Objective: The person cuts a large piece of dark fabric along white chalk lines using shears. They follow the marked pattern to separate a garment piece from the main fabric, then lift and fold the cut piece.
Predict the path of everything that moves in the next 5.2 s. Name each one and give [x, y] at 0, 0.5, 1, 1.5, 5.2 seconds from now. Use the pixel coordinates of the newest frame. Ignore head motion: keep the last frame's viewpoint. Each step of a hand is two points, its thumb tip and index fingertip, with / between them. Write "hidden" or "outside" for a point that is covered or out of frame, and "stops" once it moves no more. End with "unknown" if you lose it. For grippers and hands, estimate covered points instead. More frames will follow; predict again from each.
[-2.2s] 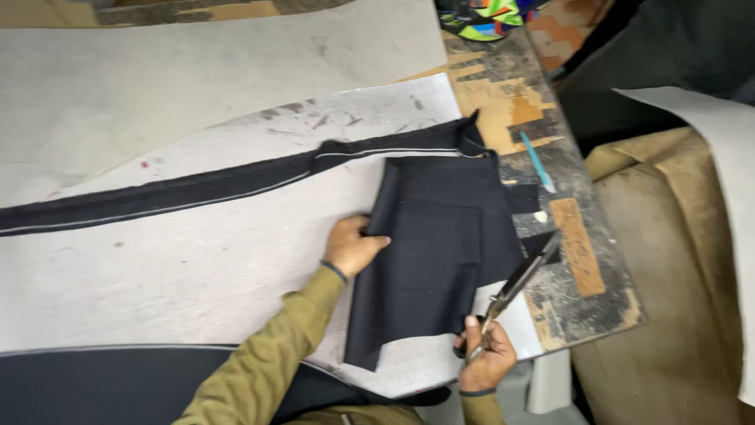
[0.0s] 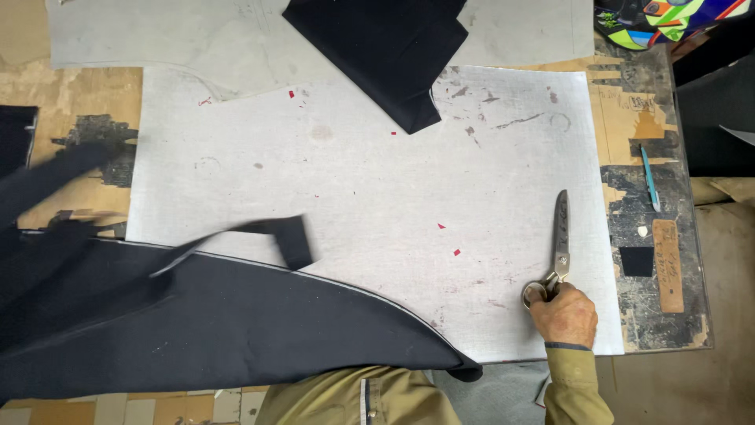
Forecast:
large metal shears: [558, 260] [640, 215] [632, 185] [632, 185] hidden
large chalk-marked dark fabric: [212, 331] [212, 331] [184, 315] [192, 320] [287, 249]
right hand: [530, 290]/[552, 300] [625, 230]/[640, 232] [521, 360]/[524, 354] [455, 349]/[461, 340] [569, 303]/[580, 302]

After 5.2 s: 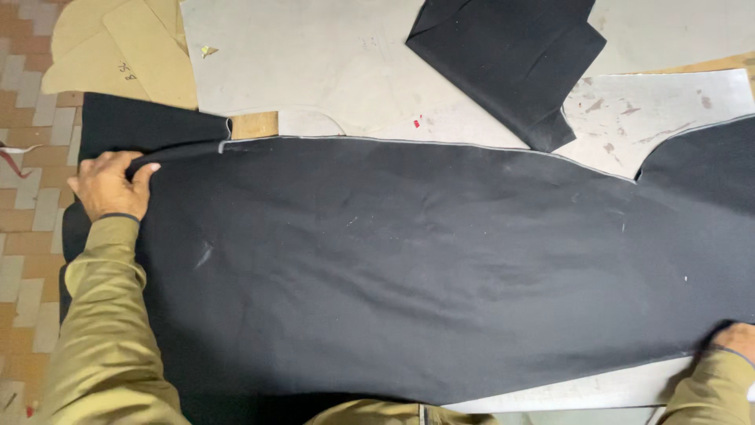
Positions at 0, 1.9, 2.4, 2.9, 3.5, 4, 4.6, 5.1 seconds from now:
large chalk-marked dark fabric: [389, 272] [433, 232] [466, 255] [479, 271] [495, 274] [480, 278] [477, 260] [477, 260]
left hand: [172, 131]/[155, 121] [310, 278]/[273, 233] [378, 305]/[340, 242] [419, 339]/[394, 265] [327, 378]/[355, 345] [359, 390]/[355, 350] [434, 317]/[385, 274] [415, 77]/[352, 109]
right hand: [714, 329]/[727, 329] outside outside outside outside outside [603, 228]/[631, 163] [508, 116]/[533, 41]

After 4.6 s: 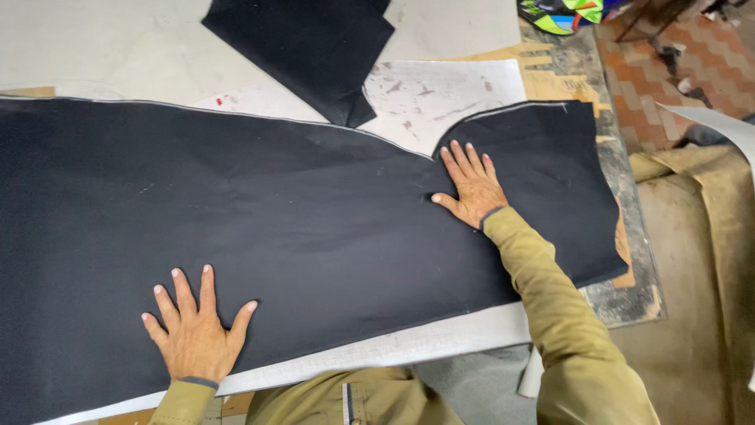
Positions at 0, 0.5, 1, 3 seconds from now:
small folded dark fabric piece: [309, 50] [305, 29] outside [452, 69]
cardboard pattern with grey and printed sides: [177, 47] [177, 47] [198, 29] [168, 297]
left hand: [260, 297]/[204, 258] [169, 44]/[133, 83] [189, 31]/[64, 7] unknown
right hand: [420, 200]/[434, 139] [286, 88]/[288, 14] outside [334, 240]/[328, 215]

